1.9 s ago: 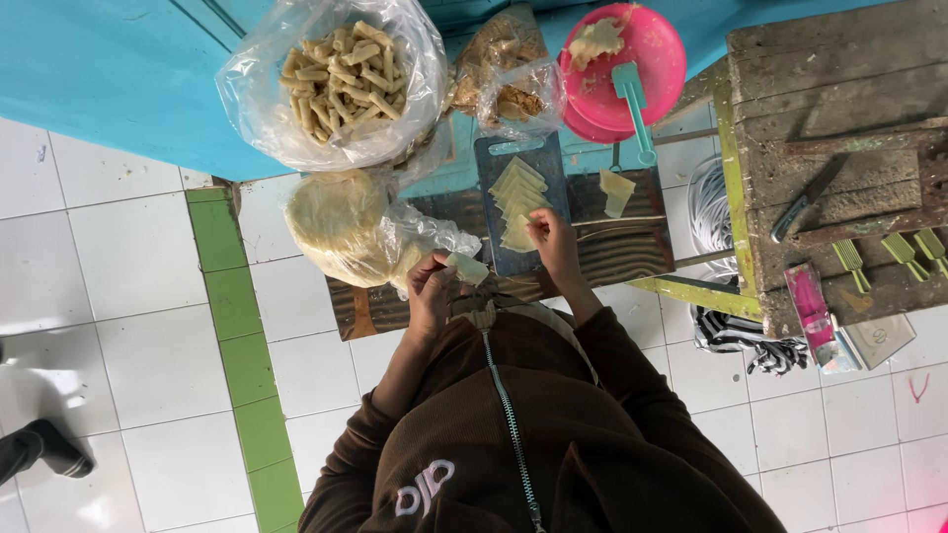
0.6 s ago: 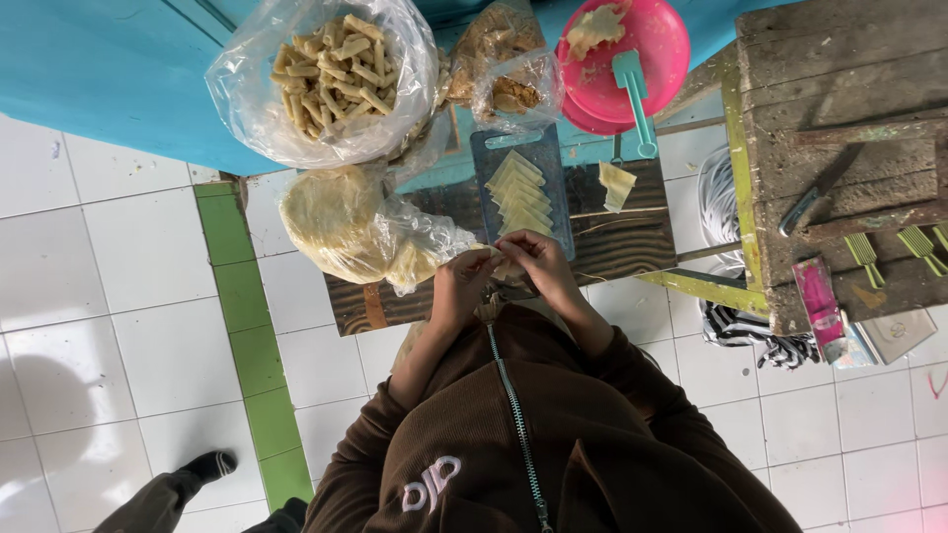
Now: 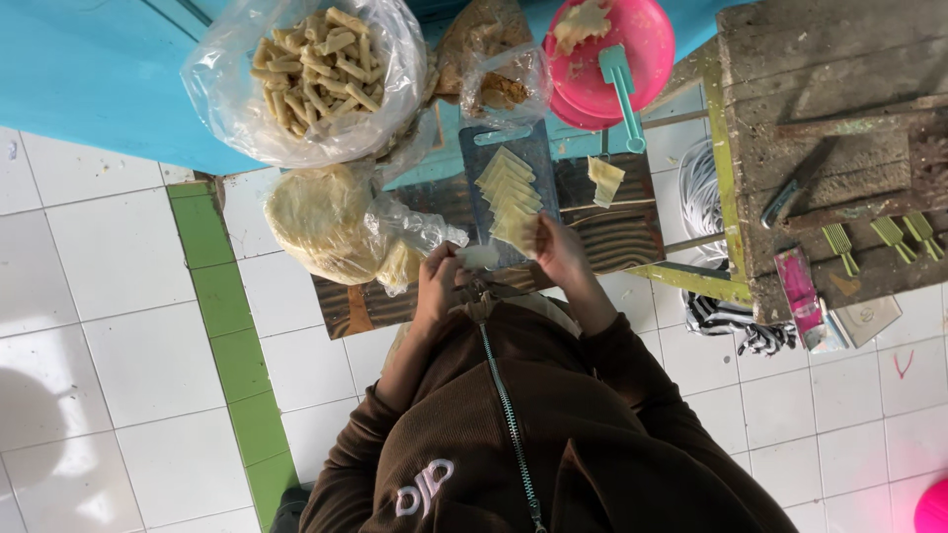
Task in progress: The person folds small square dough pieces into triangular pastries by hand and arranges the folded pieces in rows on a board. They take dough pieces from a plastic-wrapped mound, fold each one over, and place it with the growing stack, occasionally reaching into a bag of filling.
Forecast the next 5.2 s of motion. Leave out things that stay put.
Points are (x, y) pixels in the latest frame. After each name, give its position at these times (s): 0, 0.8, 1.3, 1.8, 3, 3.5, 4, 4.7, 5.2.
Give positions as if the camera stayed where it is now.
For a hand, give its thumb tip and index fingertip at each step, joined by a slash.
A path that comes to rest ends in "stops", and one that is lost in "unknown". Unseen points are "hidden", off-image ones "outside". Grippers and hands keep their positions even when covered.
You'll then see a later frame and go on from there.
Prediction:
small clear bag of cut dough pieces: (407, 250) (407, 250) (407, 250) (407, 250) (407, 250) (407, 250) (407, 250) (408, 243) (432, 167)
thin pale dough square: (477, 258) (455, 271) (514, 244) (523, 243) (513, 223) (513, 225) (517, 235) stops
left hand: (459, 255)/(463, 258) (454, 251)/(443, 258) (507, 249)/(506, 244) (514, 242)/(503, 233) (506, 239)/(496, 234) (512, 243)/(508, 227) (514, 249)/(510, 228) (339, 263)/(321, 267) (327, 236)/(318, 235)
right hand: (544, 210)/(531, 221) (510, 229)/(518, 207) (531, 218)/(503, 230) (535, 221)/(506, 226) (517, 242)/(528, 231) (522, 236)/(521, 227) (526, 241)/(522, 231) (434, 223)/(434, 191) (449, 127)/(438, 115)

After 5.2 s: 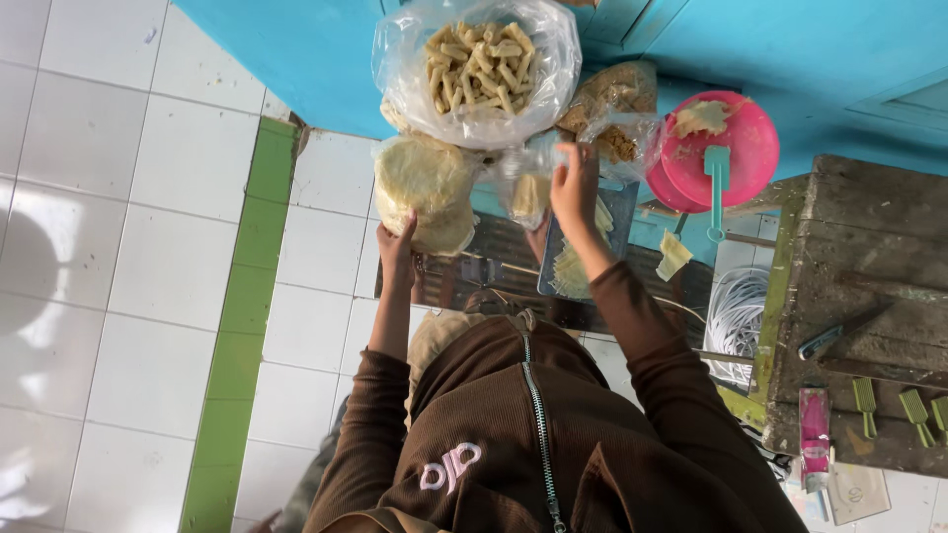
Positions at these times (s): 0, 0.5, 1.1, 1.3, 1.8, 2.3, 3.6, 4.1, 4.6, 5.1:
plastic-wrapped mound of round dough sheets: (424, 192) (425, 184) (443, 190) (444, 204) (445, 219) stops
left hand: (412, 209)/(400, 207) (408, 190)/(428, 193) (411, 212)/(426, 207) (436, 248)/(439, 246) (410, 307)/(399, 304) (399, 321)/(401, 319) (388, 374)/(405, 358) (513, 275)/(507, 267) (571, 280)/(557, 252) (573, 282)/(558, 252)
right hand: (561, 159)/(558, 145) (441, 228)/(438, 226) (507, 239)/(498, 266) (501, 265)/(492, 289) (502, 280)/(511, 276) (476, 310)/(480, 307) (559, 277)/(561, 275) (729, 235)/(730, 235) (704, 178)/(736, 176) (720, 192)/(741, 181)

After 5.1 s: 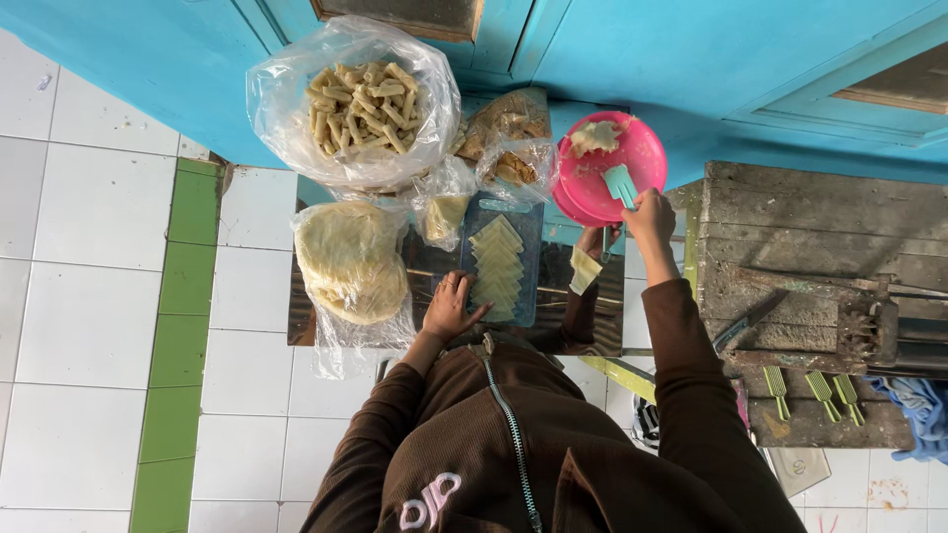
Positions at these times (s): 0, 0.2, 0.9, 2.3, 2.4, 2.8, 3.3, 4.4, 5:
teal plastic spatula: (627, 195) (631, 180) (608, 154) (534, 294) (530, 295) (532, 306) (528, 305) (532, 276) (525, 273)
right hand: (620, 205)/(637, 193) (630, 195)/(641, 167) (612, 155)/(601, 142) (541, 300)/(535, 285) (538, 302)/(533, 286) (540, 313)/(537, 301) (536, 314)/(534, 303) (542, 289)/(541, 278) (528, 281)/(533, 270)

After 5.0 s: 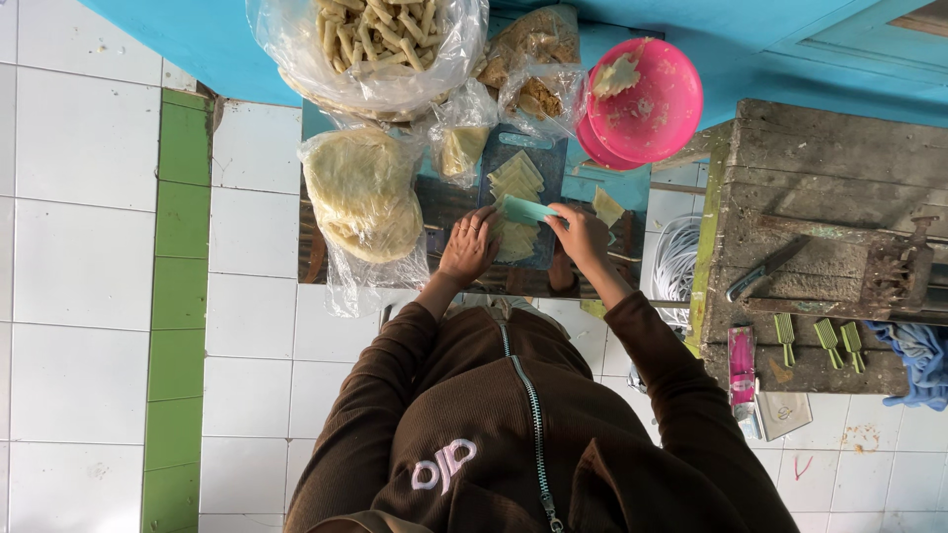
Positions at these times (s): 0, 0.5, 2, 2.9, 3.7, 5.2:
teal plastic spatula: (542, 212) (547, 194) (542, 181) (569, 160) (549, 165) (546, 216)
left hand: (498, 238)/(495, 211) (499, 238)/(499, 209) (498, 222)/(501, 189) stops
right hand: (546, 219)/(552, 207) (550, 197)/(557, 186) (545, 184)/(551, 173) (567, 161)/(577, 151) (550, 167)/(559, 158) (553, 217)/(556, 209)

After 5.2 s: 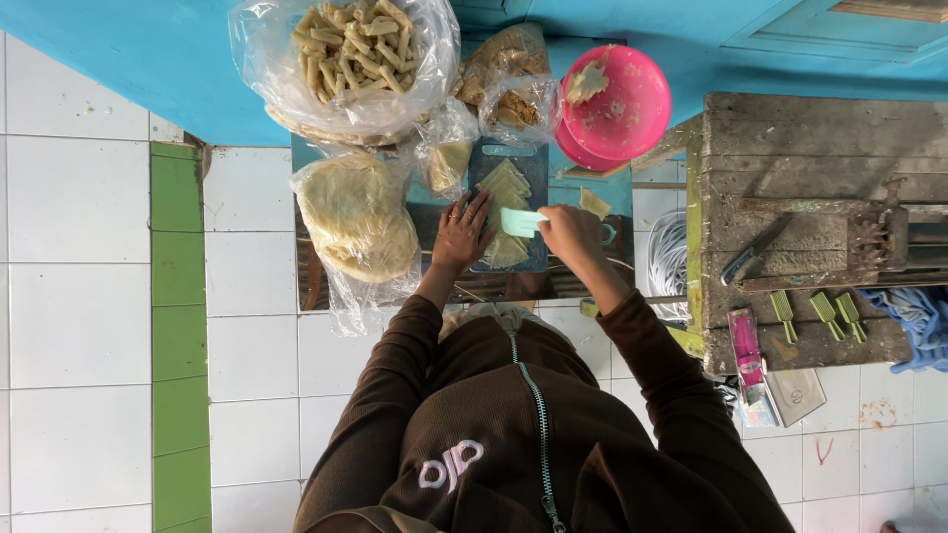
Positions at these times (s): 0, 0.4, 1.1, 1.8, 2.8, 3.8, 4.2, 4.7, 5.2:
teal plastic spatula: (538, 224) (536, 234) (633, 121) (617, 119) stops
small bunch of dough scraps: (594, 204) (594, 204) (594, 204) (587, 213) (593, 218) (561, 254) (576, 248) (591, 237) (579, 241)
left hand: (494, 227)/(492, 194) (495, 228)/(492, 194) (485, 242)/(489, 217) (483, 248)/(483, 237) (572, 240)/(572, 214) (550, 243)/(547, 245) (570, 256)/(565, 251) (601, 237)/(601, 203) (589, 222)/(588, 223)
right hand: (544, 222)/(546, 214) (541, 232)/(544, 226) (648, 113)/(686, 99) (595, 214)/(598, 213) (601, 198)/(609, 195) (569, 247)/(562, 237) (590, 221)/(608, 213) (610, 229)/(606, 219) (595, 225)/(592, 221)

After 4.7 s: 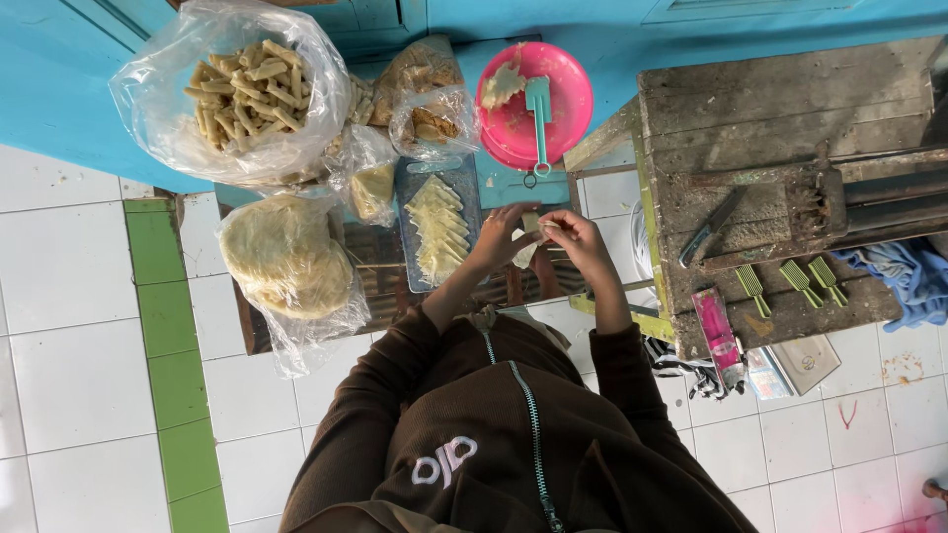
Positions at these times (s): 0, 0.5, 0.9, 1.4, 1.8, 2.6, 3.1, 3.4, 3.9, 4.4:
small pale dough piece: hidden (531, 233) (584, 234) (487, 241) (440, 276) stops
left hand: (540, 239)/(534, 204) (526, 225)/(528, 226) (535, 247)/(525, 218) (480, 251)/(478, 241) (428, 279)/(430, 273) (424, 279)/(420, 271) (426, 274)/(419, 270) (426, 279)/(420, 274) (427, 278)/(421, 276) (430, 273)/(424, 267)
right hand: (549, 229)/(544, 219) (535, 227)/(532, 223) (587, 223)/(591, 218) (489, 242)/(496, 237) (456, 285)/(449, 279) (456, 296)/(445, 288) (457, 297)/(447, 290) (455, 283)/(460, 272) (457, 281)/(461, 276) (457, 276)/(453, 270)

